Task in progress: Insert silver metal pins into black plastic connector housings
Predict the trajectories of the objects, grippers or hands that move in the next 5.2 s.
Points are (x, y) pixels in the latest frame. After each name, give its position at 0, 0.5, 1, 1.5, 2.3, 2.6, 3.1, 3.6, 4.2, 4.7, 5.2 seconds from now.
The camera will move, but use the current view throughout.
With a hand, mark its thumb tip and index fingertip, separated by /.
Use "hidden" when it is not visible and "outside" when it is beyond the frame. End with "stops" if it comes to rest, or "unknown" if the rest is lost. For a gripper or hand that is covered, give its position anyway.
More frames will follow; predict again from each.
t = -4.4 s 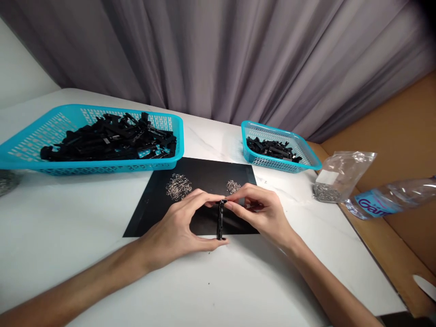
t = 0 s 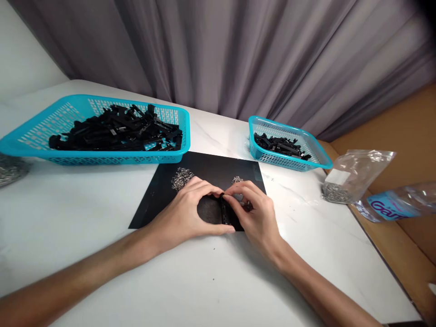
small white-tipped pressing tool: hidden hidden hidden hidden hidden hidden hidden (250, 195) (238, 199) (233, 198) (231, 196)
left hand: (232, 229)/(223, 199) (232, 229)/(222, 200) (231, 230)/(225, 199) (233, 229)/(226, 199) (232, 229)/(230, 202) (232, 229)/(230, 201) (232, 230)/(229, 202) (232, 231)/(233, 202) (231, 232)/(230, 198) (229, 230)/(233, 199) (223, 223)/(225, 195)
right hand: (230, 196)/(226, 199) (232, 202)/(218, 199) (231, 197)/(225, 198) (231, 196)/(226, 199) (233, 197)/(227, 201) (235, 201)/(224, 201) (231, 196)/(229, 198) (230, 195)/(233, 197) (240, 200)/(236, 201) (243, 200)/(227, 202) (220, 205)/(226, 207)

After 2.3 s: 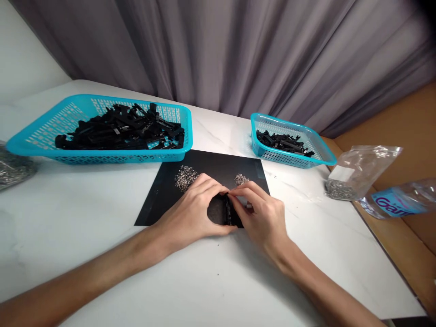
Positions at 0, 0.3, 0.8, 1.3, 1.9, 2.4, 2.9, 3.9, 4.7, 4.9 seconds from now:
black plastic connector housing: (228, 210) (228, 210) (228, 209) (230, 211) (229, 209) (229, 209) (227, 199) (285, 143) stops
black plastic connector housing: hidden hidden hidden hidden hidden hidden hidden hidden (188, 184) (199, 182)
small white-tipped pressing tool: hidden hidden hidden (252, 192) (240, 196) (235, 195) (233, 193) (218, 188) (223, 192) (233, 188)
left hand: (234, 225)/(232, 199) (235, 226)/(232, 198) (235, 227)/(232, 199) (235, 227)/(235, 199) (233, 228)/(233, 195) (231, 227)/(236, 196) (226, 220)/(227, 192) (127, 151)/(125, 147) (204, 179)/(206, 166) (205, 212)/(212, 165)
right hand: (236, 194)/(229, 198) (237, 198)/(226, 198) (233, 193)/(232, 195) (232, 192)/(235, 194) (242, 197)/(238, 198) (246, 197)/(230, 199) (222, 202)/(228, 204) (213, 189)/(206, 185) (222, 189)/(212, 190) (224, 188)/(218, 183)

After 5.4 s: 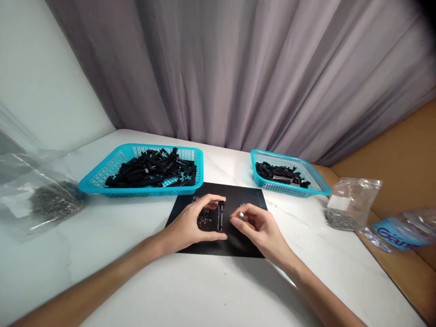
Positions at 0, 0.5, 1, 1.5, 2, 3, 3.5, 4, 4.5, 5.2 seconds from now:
small white-tipped pressing tool: (242, 215) (239, 222) (245, 217) (237, 227) (236, 230) (231, 230) (246, 222) (259, 215) (268, 210) (280, 215)
left hand: (227, 238)/(227, 202) (226, 237)/(227, 202) (226, 233)/(228, 200) (220, 226)/(227, 202) (220, 227)/(228, 205) stops
right hand: (232, 218)/(234, 222) (228, 226)/(229, 227) (238, 218)/(235, 224) (227, 228)/(224, 233) (228, 233)/(222, 238) (235, 233)/(227, 232) (237, 235)/(223, 236) (241, 223)/(232, 221) (260, 211)/(258, 215) (264, 214)/(255, 212)

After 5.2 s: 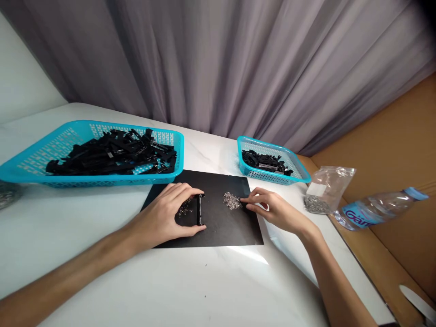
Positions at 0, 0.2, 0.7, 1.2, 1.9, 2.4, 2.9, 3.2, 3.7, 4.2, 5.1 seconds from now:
black plastic connector housing: (200, 210) (199, 210) (199, 213) (198, 213) (204, 214) (207, 218) (208, 219) stops
small white-tipped pressing tool: (263, 205) (259, 206) (253, 196) (252, 206) (243, 203) (233, 208) (230, 209) (235, 205) (227, 205) (223, 208) hidden
left hand: (202, 223)/(203, 196) (203, 223)/(204, 196) (202, 227)/(205, 199) (201, 228)/(204, 200) (207, 232)/(208, 200) (211, 238)/(211, 203) (212, 238)/(212, 204) (211, 238)/(212, 204) (212, 238)/(211, 204) (212, 239)/(212, 205) (214, 239)/(214, 204)
right hand: (247, 204)/(238, 202) (247, 206)/(236, 197) (238, 198)/(240, 201) (247, 215)/(238, 212) (233, 204)/(231, 200) (223, 211)/(222, 212) (222, 212)/(217, 209) (224, 208)/(222, 206) (216, 205)/(216, 207) (214, 207)/(212, 208) (219, 215)/(208, 209)

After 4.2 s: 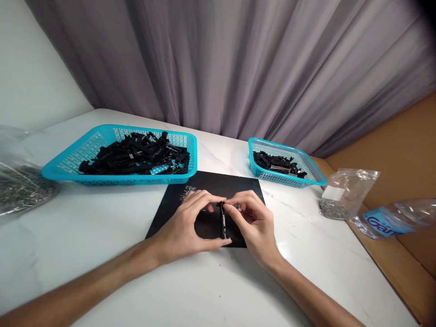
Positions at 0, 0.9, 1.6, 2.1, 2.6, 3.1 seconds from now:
small white-tipped pressing tool: (238, 207) hidden (242, 203) (242, 203) (233, 207) (227, 208)
left hand: (226, 237)/(226, 204) (228, 238)/(229, 203) (226, 237)/(229, 205) (219, 233)/(230, 208) stops
right hand: (228, 206)/(226, 207) (233, 214)/(223, 207) (229, 205)/(229, 202) (228, 205)/(229, 198) (236, 210)/(232, 209) (235, 212)/(224, 211)

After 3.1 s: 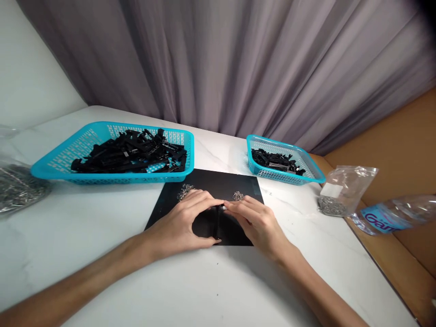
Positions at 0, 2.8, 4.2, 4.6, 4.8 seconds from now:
small white-tipped pressing tool: (225, 207) (285, 185) (277, 190) stops
right hand: (233, 211)/(222, 210) (278, 173)/(273, 178) (269, 178)/(272, 189) (267, 179)/(270, 191) (266, 181)/(271, 191)

